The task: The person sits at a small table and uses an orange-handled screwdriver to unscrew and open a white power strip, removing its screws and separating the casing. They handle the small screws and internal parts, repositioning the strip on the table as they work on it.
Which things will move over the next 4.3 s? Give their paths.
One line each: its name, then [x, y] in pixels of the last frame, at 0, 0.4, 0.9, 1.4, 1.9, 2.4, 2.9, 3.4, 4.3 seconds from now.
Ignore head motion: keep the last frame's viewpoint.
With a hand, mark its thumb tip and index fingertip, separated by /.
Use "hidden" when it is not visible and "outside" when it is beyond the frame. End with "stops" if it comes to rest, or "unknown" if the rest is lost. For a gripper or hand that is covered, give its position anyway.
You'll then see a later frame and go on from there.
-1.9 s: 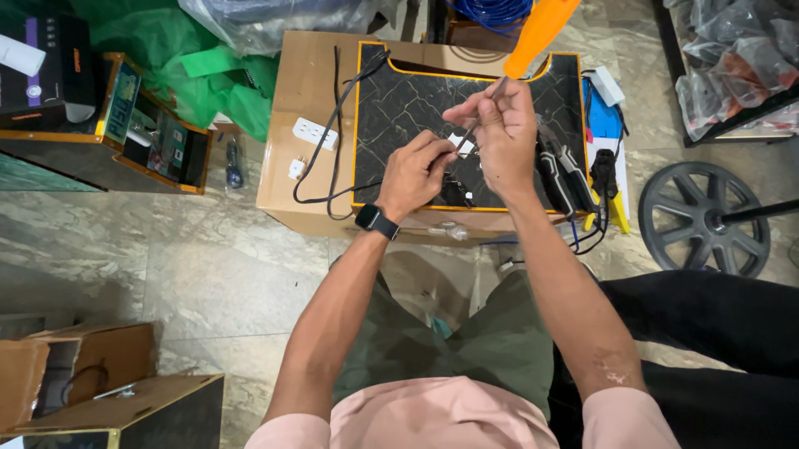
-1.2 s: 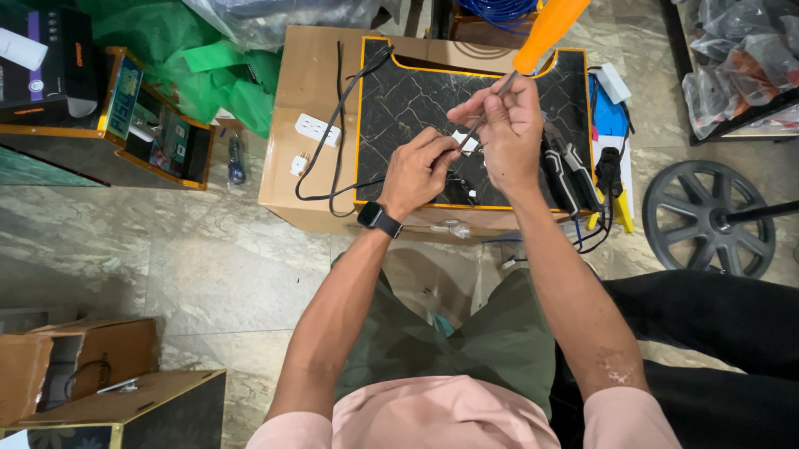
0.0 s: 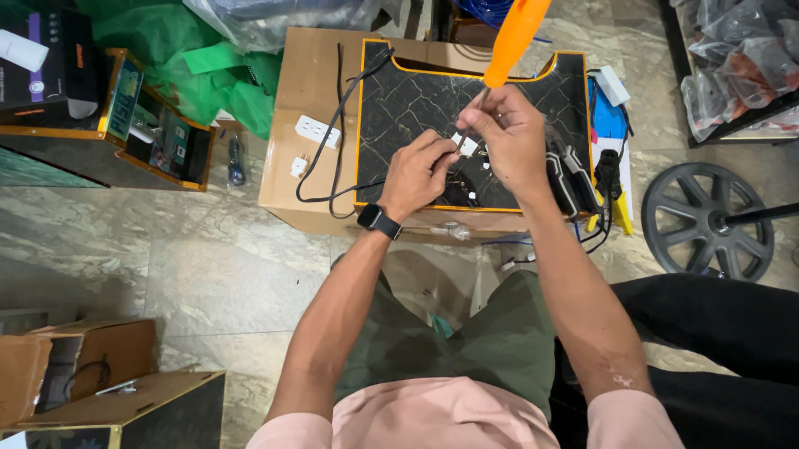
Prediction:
orange-handled screwdriver: [497, 75] [506, 71] [512, 79] [507, 80] [529, 75] [544, 75] [538, 76] [516, 77] [526, 74]
left hand: [455, 156]/[455, 149] [450, 153]/[452, 145] [449, 154]/[451, 145] [446, 152]/[450, 144] [449, 151]/[451, 142] [449, 151]/[452, 145] [453, 153]/[455, 144] [451, 153]/[454, 143] [440, 141]/[442, 138]
right hand: [469, 109]/[474, 105] [468, 108]/[483, 106] [468, 110]/[481, 113] [466, 112]/[479, 119] [488, 96]/[483, 76] [529, 72]/[528, 56] [527, 78]/[524, 66] [492, 87]/[540, 32] [542, 32]/[611, 3]

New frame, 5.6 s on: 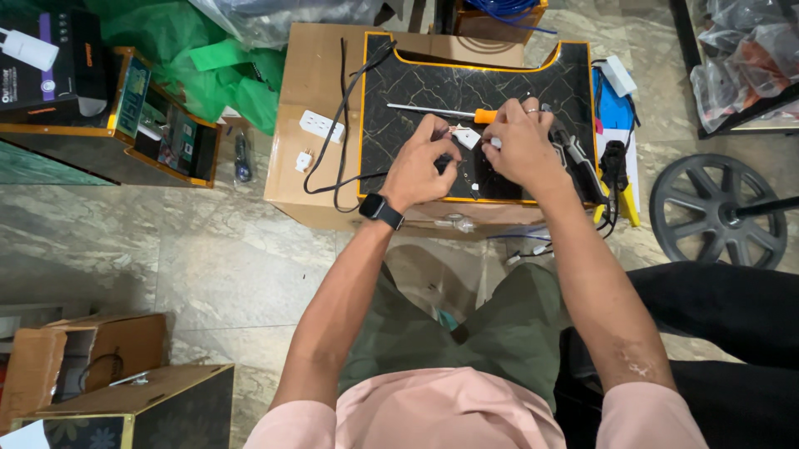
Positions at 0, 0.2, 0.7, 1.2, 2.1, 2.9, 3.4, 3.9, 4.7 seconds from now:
white plug body: [496, 143] [494, 144] [472, 155] [464, 155] stops
left hand: [454, 164]/[455, 158] [455, 159]/[457, 153] [450, 171]/[456, 162] [452, 159]/[456, 152] [457, 157]/[461, 153] [461, 159]/[463, 153] [459, 159]/[458, 154] [454, 147]/[455, 141] [457, 147]/[457, 143]
right hand: [487, 151]/[487, 143] [484, 148]/[486, 141] [486, 151]/[488, 148] [477, 159]/[477, 158] [472, 161]/[472, 156] [473, 158]/[474, 156] [472, 159]/[472, 158] [474, 179]/[479, 164] [474, 159]/[475, 152]

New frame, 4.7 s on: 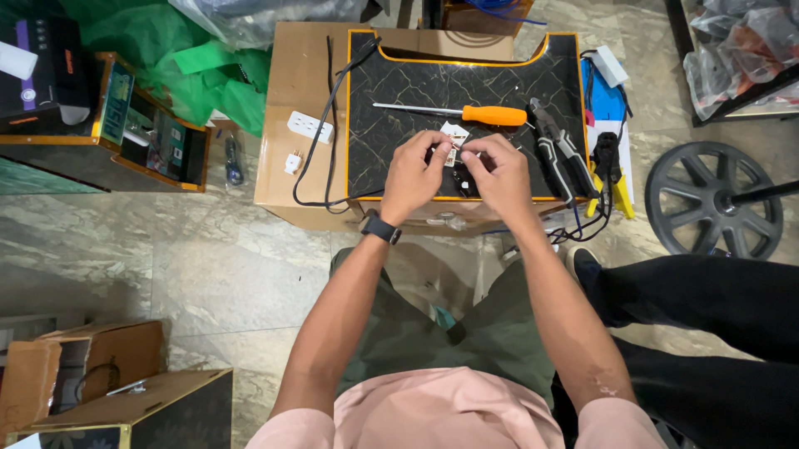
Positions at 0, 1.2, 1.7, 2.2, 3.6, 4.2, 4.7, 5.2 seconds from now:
left hand: [447, 144]/[447, 140] [454, 161]/[458, 157] [454, 158]/[457, 153] [452, 154]/[456, 150] [448, 154]/[451, 148] [445, 147]/[448, 138] [448, 148]/[449, 142] [449, 159]/[449, 144]
right hand: [465, 155]/[466, 148] [471, 159]/[469, 174] [470, 162]/[471, 158] [472, 160]/[475, 154] [464, 156]/[460, 164] [463, 169]/[463, 159] [468, 160]/[467, 156] [473, 162]/[470, 158]

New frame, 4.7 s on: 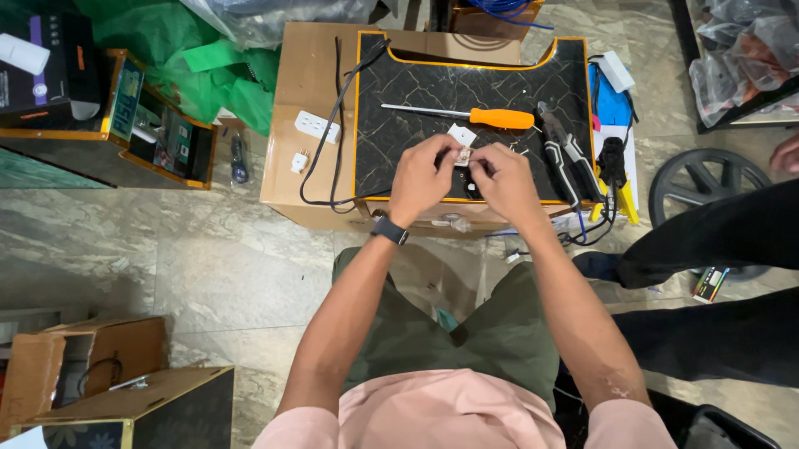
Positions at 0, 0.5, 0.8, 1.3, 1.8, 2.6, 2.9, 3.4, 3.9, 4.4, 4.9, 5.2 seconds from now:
white plug body: [462, 157] [465, 158] [464, 158] [464, 147] [454, 140] stops
left hand: [454, 150]/[455, 144] [455, 161]/[455, 146] [456, 160]/[455, 146] [459, 161]/[457, 148] [460, 160]/[460, 148] [461, 161]/[461, 152] [463, 162]/[465, 148] [463, 163]/[465, 154] [464, 165]/[465, 157] [468, 165]/[469, 157] [464, 160]/[465, 154] [464, 158]/[466, 152]
right hand: [473, 163]/[472, 158] [479, 165]/[475, 160] [478, 161]/[477, 159] [485, 156]/[486, 152] [485, 158]/[485, 152] [482, 159]/[483, 153] [482, 160]/[482, 155] [471, 170]/[474, 151] [475, 168]/[477, 160] [477, 165]/[478, 160] [512, 137]/[516, 107] [502, 125]/[511, 100]

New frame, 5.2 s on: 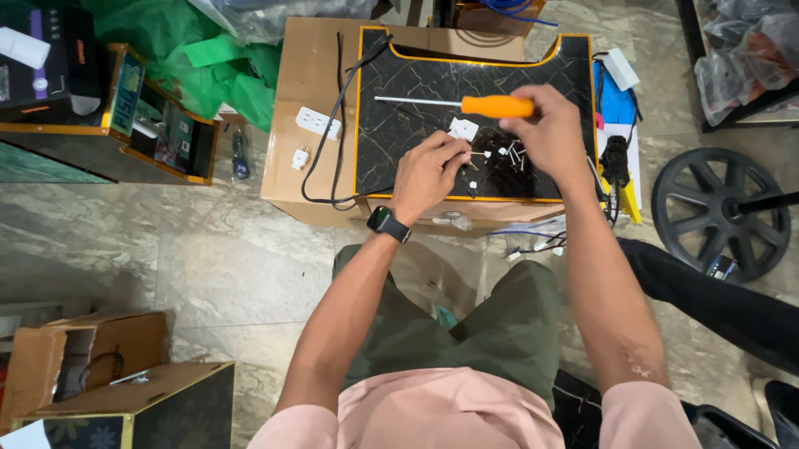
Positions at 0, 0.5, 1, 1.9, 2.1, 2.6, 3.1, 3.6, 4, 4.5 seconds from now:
orange-handled screwdriver: [466, 105] [539, 97] [545, 101] [526, 92] [534, 83] [526, 83] [535, 73] [552, 76] [580, 71] [554, 70]
right hand: [504, 123]/[514, 98] [566, 82]/[599, 47] [570, 84]/[614, 33] [487, 112]/[507, 108] [506, 121]/[502, 106] [493, 113]/[493, 107] [495, 111]/[492, 106] [498, 107]/[501, 106] [520, 104]/[536, 82] [548, 75]/[550, 63]

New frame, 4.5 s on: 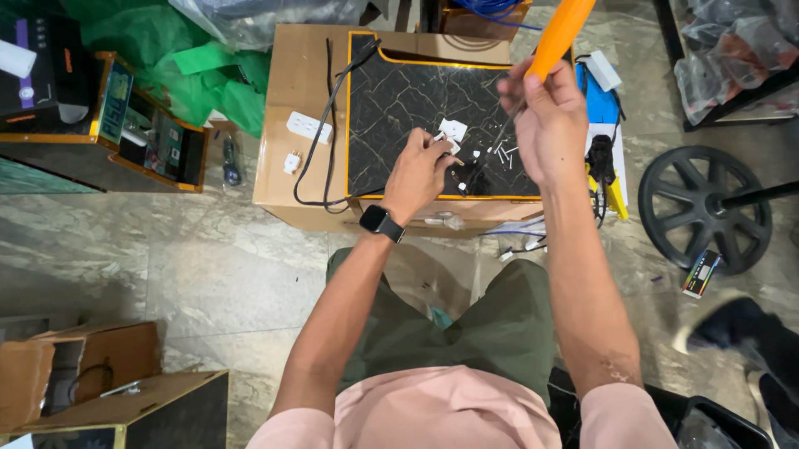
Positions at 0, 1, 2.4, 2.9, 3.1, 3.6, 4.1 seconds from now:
orange-handled screwdriver: [538, 71] [535, 83] [510, 87] [483, 108] [476, 115] stops
left hand: [449, 160]/[450, 146] [454, 160]/[453, 153] [429, 144]/[435, 120] [433, 143]/[434, 130] [430, 141]/[431, 129] [440, 154]/[448, 146] [438, 158]/[449, 150]
right hand: [533, 76]/[534, 65] [529, 82]/[539, 60] [509, 105]/[517, 85] [490, 132]/[487, 117] [461, 151]/[464, 131] [467, 162]/[468, 148] [475, 161]/[463, 152]

